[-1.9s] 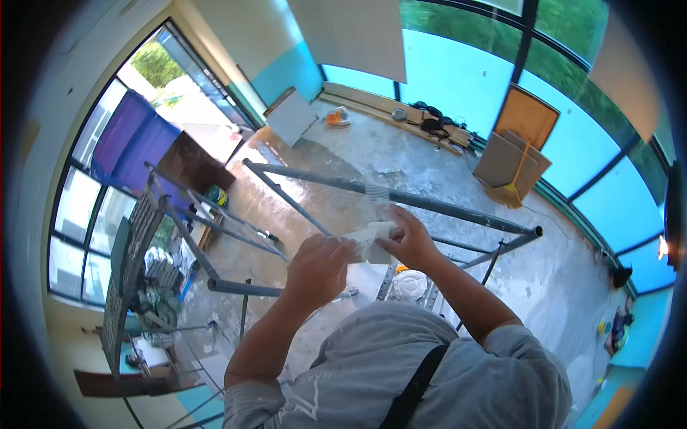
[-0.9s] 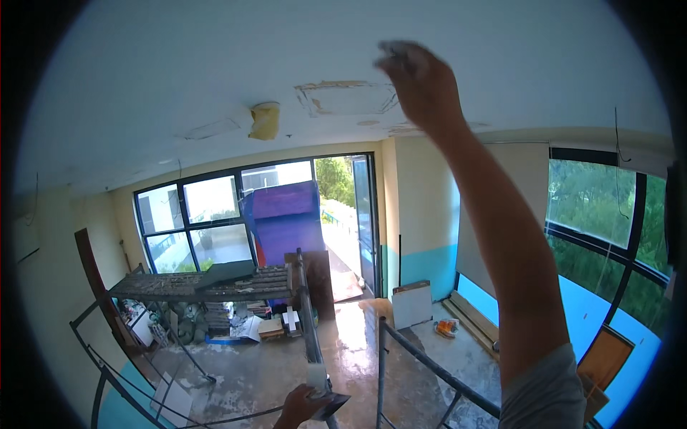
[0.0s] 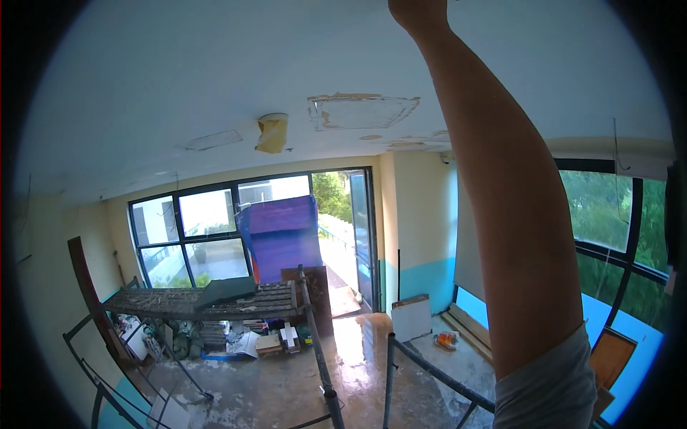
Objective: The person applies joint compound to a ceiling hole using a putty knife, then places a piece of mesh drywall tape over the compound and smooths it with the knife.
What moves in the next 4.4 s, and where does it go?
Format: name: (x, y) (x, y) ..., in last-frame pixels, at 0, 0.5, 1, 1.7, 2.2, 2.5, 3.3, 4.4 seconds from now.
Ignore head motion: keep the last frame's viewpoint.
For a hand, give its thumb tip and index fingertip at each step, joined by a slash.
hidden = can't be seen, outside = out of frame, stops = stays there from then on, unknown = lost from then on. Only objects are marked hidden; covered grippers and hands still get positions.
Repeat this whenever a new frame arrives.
white mesh tape roll: hidden hidden hidden hidden hidden hidden outside (324, 397)
right hand: outside outside outside outside outside (330, 10)/outside outside/(304, 415) (330, 424)/(326, 406)

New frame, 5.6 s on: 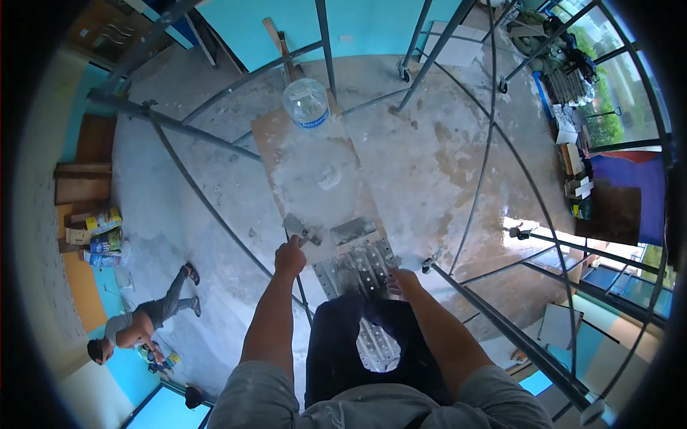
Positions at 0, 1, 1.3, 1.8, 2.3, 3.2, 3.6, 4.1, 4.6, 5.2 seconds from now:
square steel putty knife: (299, 230) (326, 204) (329, 202) (455, 240) (518, 332) (554, 404) hidden outside hidden hidden
wide wooden-grip plaster scraper: (353, 233) (359, 231) (373, 214) (500, 242) (608, 366) outside outside outside outside outside
left hand: (297, 251)/(295, 242) (325, 209)/(329, 203) (324, 211)/(320, 202) (425, 290)/(445, 267) (555, 301)/(563, 291) (557, 397)/(559, 398) unknown
right hand: (387, 268)/(387, 274) (367, 231)/(370, 232) (387, 209)/(388, 207) (520, 234)/(494, 230) (608, 361)/(607, 341) outside outside outside outside outside

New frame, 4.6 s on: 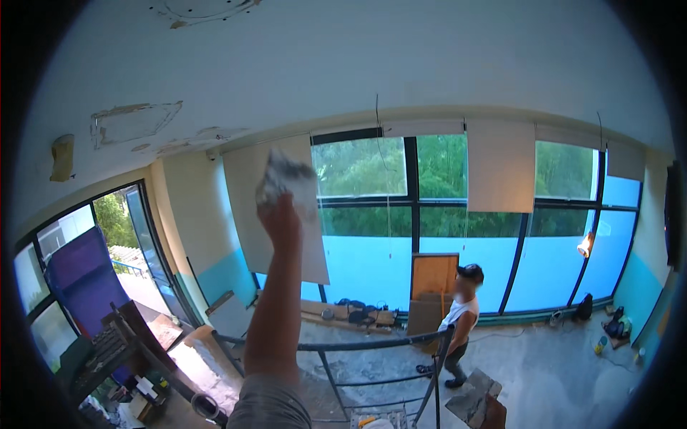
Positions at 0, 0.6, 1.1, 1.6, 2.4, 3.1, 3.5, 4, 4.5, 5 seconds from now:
square steel putty knife: (287, 179) (267, 10) (300, 35) (410, 241) (382, 342) (316, 206) (246, 33) (258, 24) (275, 11) (252, 41)
wide wooden-grip plaster scraper: (473, 397) (488, 365) (491, 378) (474, 375) (431, 370) (460, 354) (474, 342) (488, 349) (491, 366) (497, 375)
left hand: (288, 197)/(279, 186) (295, 14)/outside (306, 49)/(298, 36) (391, 257)/(390, 246) (362, 356)/(377, 347) (315, 214)/(314, 199) (261, 48)/(257, 25) (270, 33)/(269, 15) (249, 7)/(253, 8) (221, 39)/(234, 34)
right hand: (490, 396)/(481, 394) (492, 380)/(498, 372) (493, 391)/(499, 384) (493, 373)/(482, 370) (447, 360)/(439, 361) (477, 349)/(468, 346) (487, 346)/(483, 341) (499, 354)/(492, 349) (499, 372)/(500, 368) (502, 384)/(507, 375)

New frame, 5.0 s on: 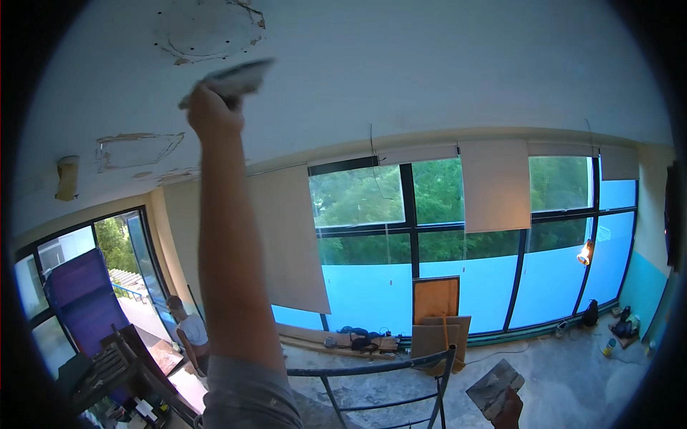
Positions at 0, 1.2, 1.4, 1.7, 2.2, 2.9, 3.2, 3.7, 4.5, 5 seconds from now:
square steel putty knife: (234, 82) (325, 356) (339, 341) (336, 312) (213, 96) (193, 67) (215, 129) (354, 310) (213, 67) (208, 69)
wide wooden-grip plaster scraper: (495, 389) (411, 335) (402, 329) (396, 328) (419, 354) (426, 360) (415, 354) (394, 321) (419, 353) (417, 358)
left hand: (206, 80)/(218, 74) (324, 361)/(312, 348) (332, 342)/(322, 327) (328, 317)/(320, 305) (204, 104)/(196, 101) (188, 73)/(166, 78) (214, 137)/(197, 131) (347, 310)/(343, 287) (205, 74)/(196, 72) (198, 79)/(177, 78)
right hand: (500, 398)/(505, 388) (422, 345)/(431, 334) (402, 343)/(415, 331) (401, 336)/(412, 325) (434, 351)/(422, 347) (440, 361)/(430, 356) (428, 352)/(422, 347) (399, 324)/(407, 319) (427, 356)/(434, 348) (423, 356)/(421, 353)

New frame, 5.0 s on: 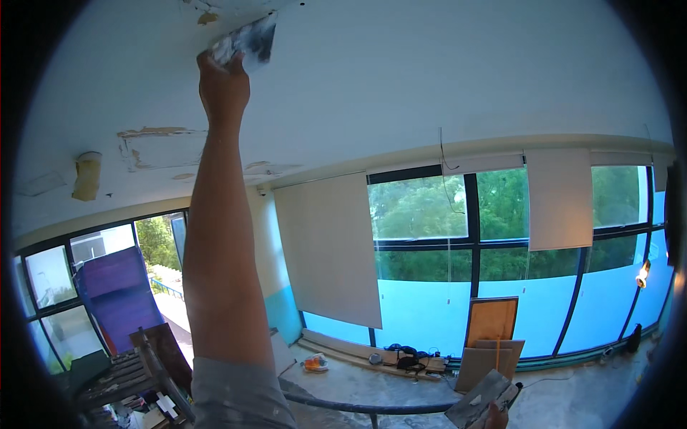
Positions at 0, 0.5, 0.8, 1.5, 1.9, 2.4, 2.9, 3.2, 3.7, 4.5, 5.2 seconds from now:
square steel putty knife: (245, 43) (285, 247) outside outside outside outside hidden hidden hidden hidden hidden
wide wooden-grip plaster scraper: (483, 400) (452, 418) outside outside outside outside outside hidden hidden hidden hidden
left hand: (232, 55)/(204, 56) (261, 239)/(267, 252) (368, 425)/outside outside outside outside unknown
right hand: (491, 400)/(488, 394) (465, 410)/(455, 412) (434, 427)/outside outside outside outside outside unknown

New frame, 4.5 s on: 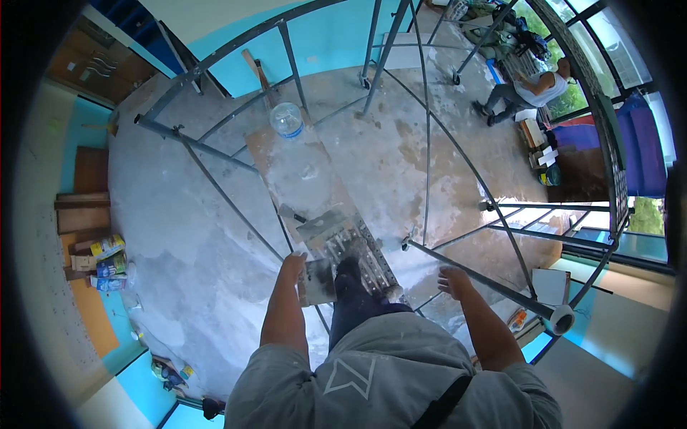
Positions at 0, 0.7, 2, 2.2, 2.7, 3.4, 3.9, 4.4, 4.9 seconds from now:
white mesh tape roll: (562, 320) (562, 320) (562, 320) (562, 320) (562, 320) (568, 312) (585, 346) hidden hidden
square steel putty knife: (316, 282) (290, 288) (305, 350) (303, 345) (301, 325) (324, 237) (536, 313) (578, 394) hidden
left hand: (301, 257)/(300, 258) (280, 265)/(275, 272) (305, 327)/(296, 330) (302, 322)/(293, 325) (303, 297)/(294, 300) (350, 212)/(339, 209) (552, 319)/(564, 300) (578, 404)/(585, 405) unknown
right hand: (437, 268)/(436, 267) (450, 273)/(448, 277) (548, 302)/(555, 311) (548, 303)/(556, 312) (549, 304)/(556, 309) (555, 305)/(557, 302) (564, 333)/(572, 328) outside/(580, 425) unknown

